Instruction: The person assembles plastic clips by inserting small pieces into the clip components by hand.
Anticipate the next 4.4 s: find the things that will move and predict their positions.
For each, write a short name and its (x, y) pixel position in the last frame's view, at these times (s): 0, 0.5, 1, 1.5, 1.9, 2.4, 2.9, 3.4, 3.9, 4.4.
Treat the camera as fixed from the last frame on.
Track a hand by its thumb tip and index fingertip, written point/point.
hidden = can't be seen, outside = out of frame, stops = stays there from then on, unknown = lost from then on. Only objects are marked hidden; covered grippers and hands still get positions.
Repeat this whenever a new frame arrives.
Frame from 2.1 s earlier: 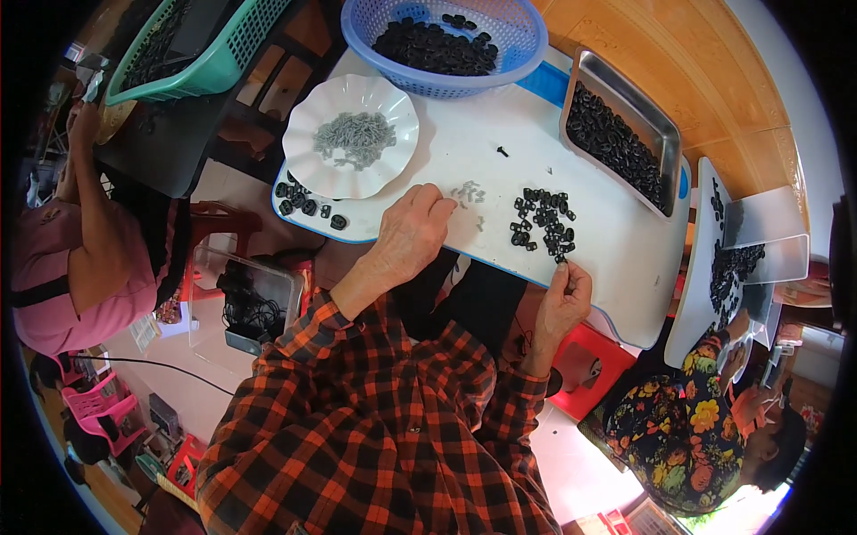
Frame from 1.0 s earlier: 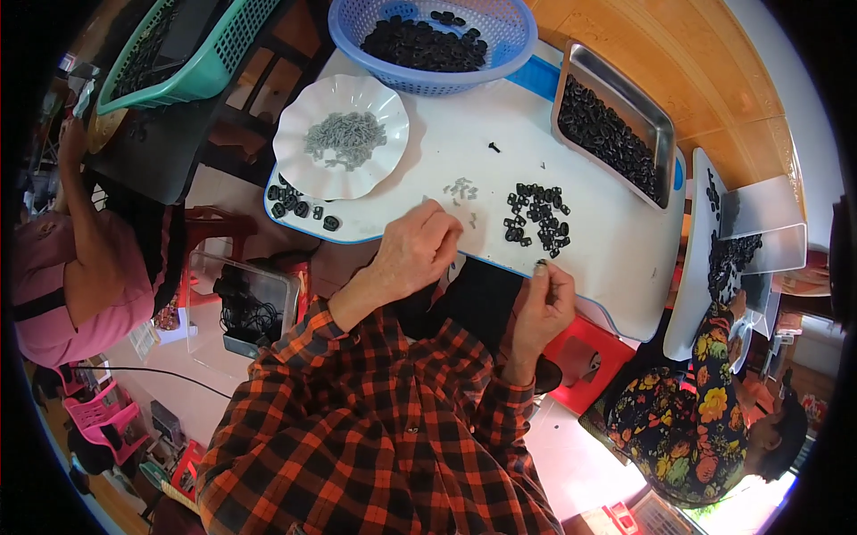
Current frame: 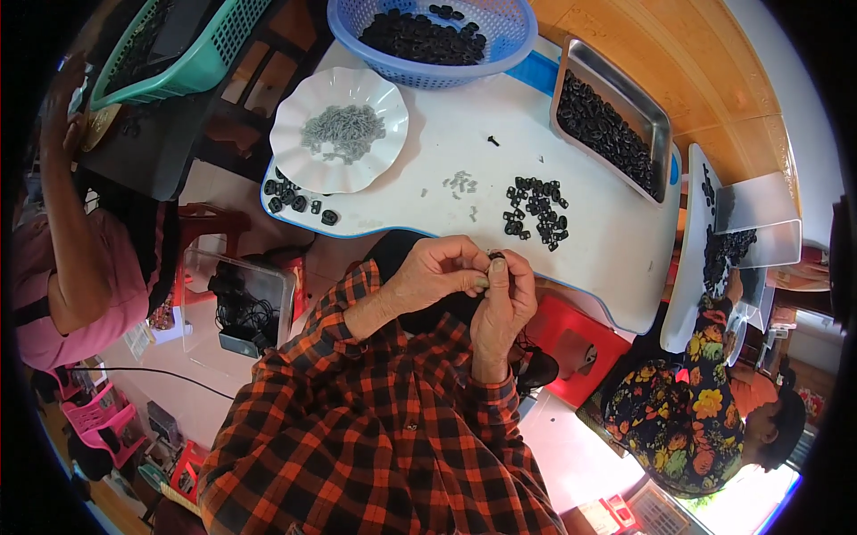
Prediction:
small metal spring: (482, 284) (487, 262) (484, 257) (477, 258) (477, 259) (478, 259) (479, 261) (481, 260) stops
left hand: (482, 279)/(488, 268) (480, 268)/(486, 267) (470, 251)/(482, 258) (467, 252)/(480, 257) (468, 253)/(479, 259) (469, 254)/(480, 260) (470, 259)/(478, 263) stops
right hand: (500, 263)/(501, 258) (497, 263)/(495, 259) (502, 270)/(503, 261) (488, 271)/(494, 259) (489, 270)/(493, 259) (487, 270)/(491, 259) (484, 274)/(490, 267) (491, 273)/(494, 266) (488, 273)/(492, 270) (496, 274)/(499, 264)

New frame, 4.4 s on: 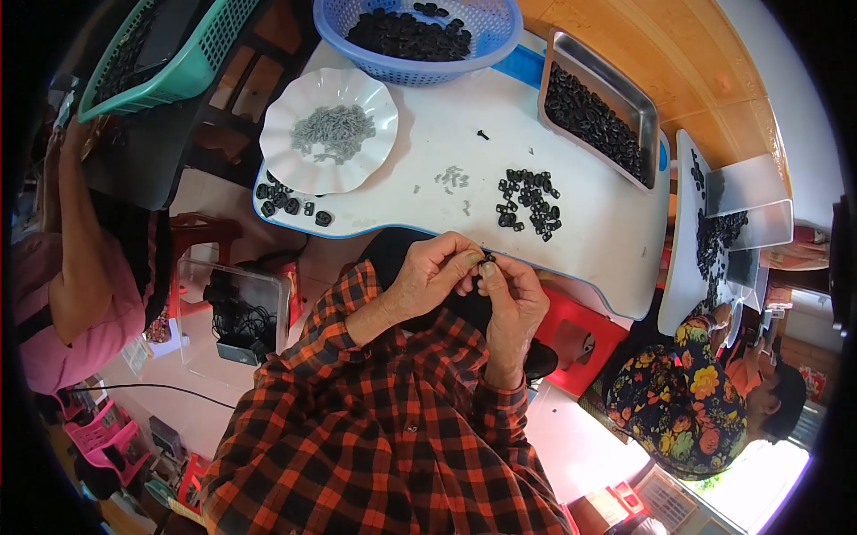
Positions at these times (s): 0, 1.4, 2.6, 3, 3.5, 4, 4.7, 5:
black plastic clip insert: (487, 257) (515, 264) (509, 265) (502, 261) (501, 262) (496, 257) stops
black plastic clip housing: (503, 221) (501, 224) (489, 256) (486, 260) (486, 262) (488, 257) (479, 254) (480, 255)
small metal spring: (482, 255) (510, 261) (503, 261) hidden hidden hidden hidden hidden
left hand: (472, 254)/(480, 259) (499, 240)/(502, 215) (486, 272)/(492, 247) (485, 276)/(491, 253) (484, 280)/(491, 257) (481, 259)/(487, 246) (477, 265)/(489, 241) (478, 266)/(490, 243)
right hand: (492, 268)/(495, 257) (516, 269)/(518, 269) (515, 273)/(515, 272) (511, 271)/(511, 268) (509, 269)/(510, 265) (502, 265)/(502, 263) (496, 267)/(499, 264) (495, 269)/(499, 262)

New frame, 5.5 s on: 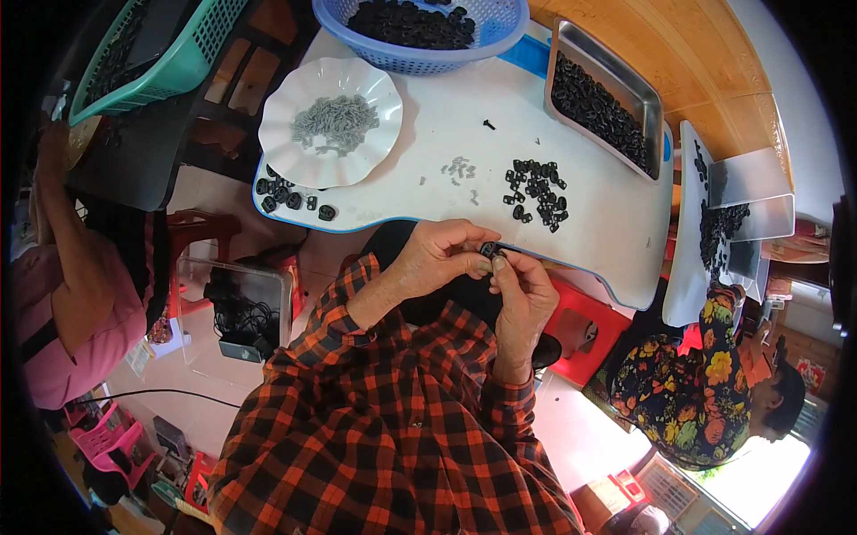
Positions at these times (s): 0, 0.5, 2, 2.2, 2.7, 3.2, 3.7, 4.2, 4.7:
black plastic clip housing: (489, 250) (489, 253) (484, 257) (485, 259) (483, 265) (486, 259) (486, 268) (479, 277) (473, 275)
left hand: (487, 263)/(497, 236) (486, 267)/(500, 243) (483, 269)/(491, 250) (482, 270)/(490, 251) (479, 275)/(490, 258) (482, 271)/(494, 253) (478, 278)/(490, 261) (476, 289)/(485, 273) (470, 285)/(478, 270)
right hand: (502, 261)/(504, 254) (501, 262)/(499, 255) (496, 264)/(492, 258) (494, 266)/(493, 262) (492, 274)/(490, 269) (497, 269)/(493, 263) (491, 273)/(492, 270) (486, 282)/(487, 280) (475, 279)/(478, 279)

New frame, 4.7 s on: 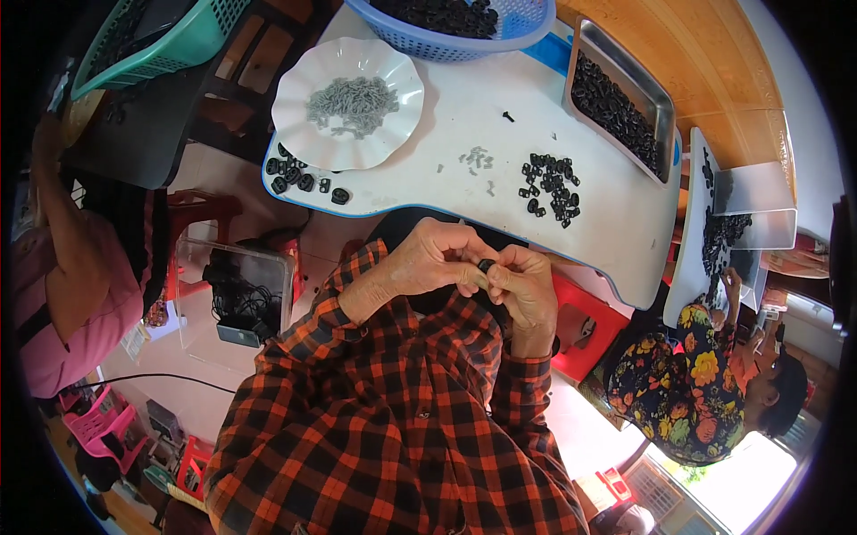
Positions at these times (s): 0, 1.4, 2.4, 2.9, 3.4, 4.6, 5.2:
black plastic clip housing: (486, 266) (480, 265) (496, 288) (487, 308) (493, 311) (489, 252) (477, 239)
left hand: (484, 276)/(492, 261) (480, 281)/(488, 254) (490, 300)/(503, 273) (481, 320)/(500, 295) (489, 321)/(504, 296) (484, 266)/(491, 242) (473, 250)/(482, 232)
right hand: (488, 270)/(491, 270) (492, 268)/(490, 268) (513, 291)/(506, 285) (497, 310)/(505, 302) (502, 311)/(511, 304) (501, 252)/(496, 250) (492, 242)/(492, 235)

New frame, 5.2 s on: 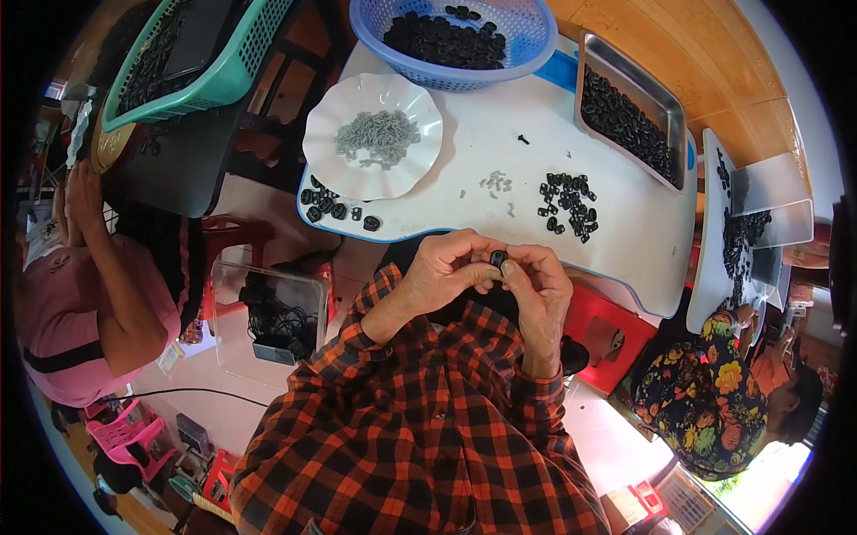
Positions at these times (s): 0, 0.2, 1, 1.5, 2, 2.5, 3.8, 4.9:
black plastic clip housing: (498, 258) (499, 258) (485, 259) (390, 222) (376, 214) stops
small metal spring: hidden hidden hidden hidden (511, 213) (511, 216) (494, 243) (507, 235)
left hand: (495, 268)/(503, 251) (493, 261)/(502, 253) (482, 260)/(484, 269) (395, 228)/(384, 230) (378, 223)/(369, 218) (433, 246)/(427, 240) (488, 239)/(489, 238) (500, 238)/(499, 244)
right hand: (513, 261)/(513, 254) (507, 264)/(506, 255) (496, 261)/(491, 262) (469, 262)/(471, 260) (517, 235)/(519, 228) (519, 220)/(522, 220) (499, 247)/(492, 251) (515, 238)/(512, 240)

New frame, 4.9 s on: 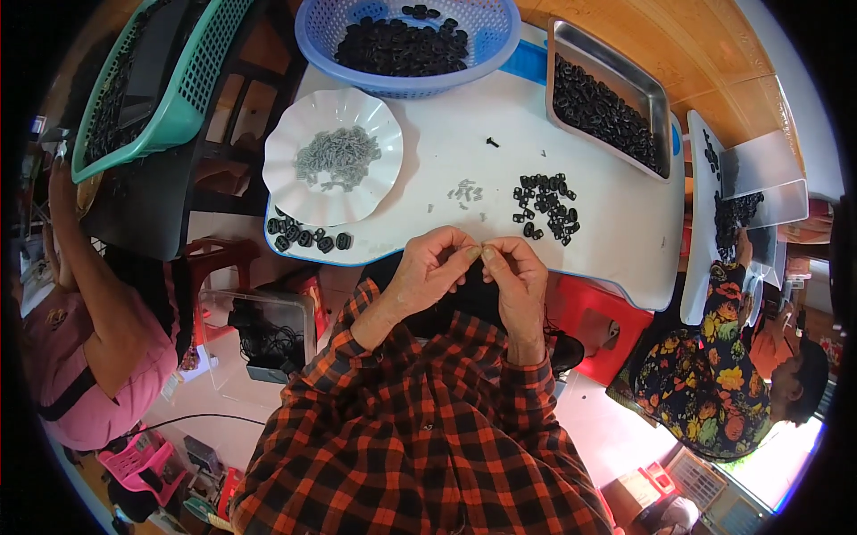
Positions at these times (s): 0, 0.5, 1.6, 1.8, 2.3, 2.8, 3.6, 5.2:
small metal spring: (481, 247) (457, 250) (457, 257) (456, 255) (461, 256) (476, 252) stops
black plastic clip insert: (537, 234) (537, 234) (537, 234) (537, 235) (525, 246) (511, 257) (483, 264) (480, 262)
left hand: (474, 250)/(474, 256) (448, 240)/(455, 246) (450, 261)/(454, 261) (447, 257)/(452, 259) (450, 256)/(458, 259) (463, 250)/(475, 255) (465, 252)/(480, 261) (463, 253)/(476, 261)
right hand: (490, 249)/(487, 250) (479, 257)/(481, 249) (499, 258)/(500, 258) (544, 246)/(546, 239) (544, 245)/(546, 242) (517, 262)/(514, 250) (488, 272)/(490, 257) (486, 271)/(488, 261)

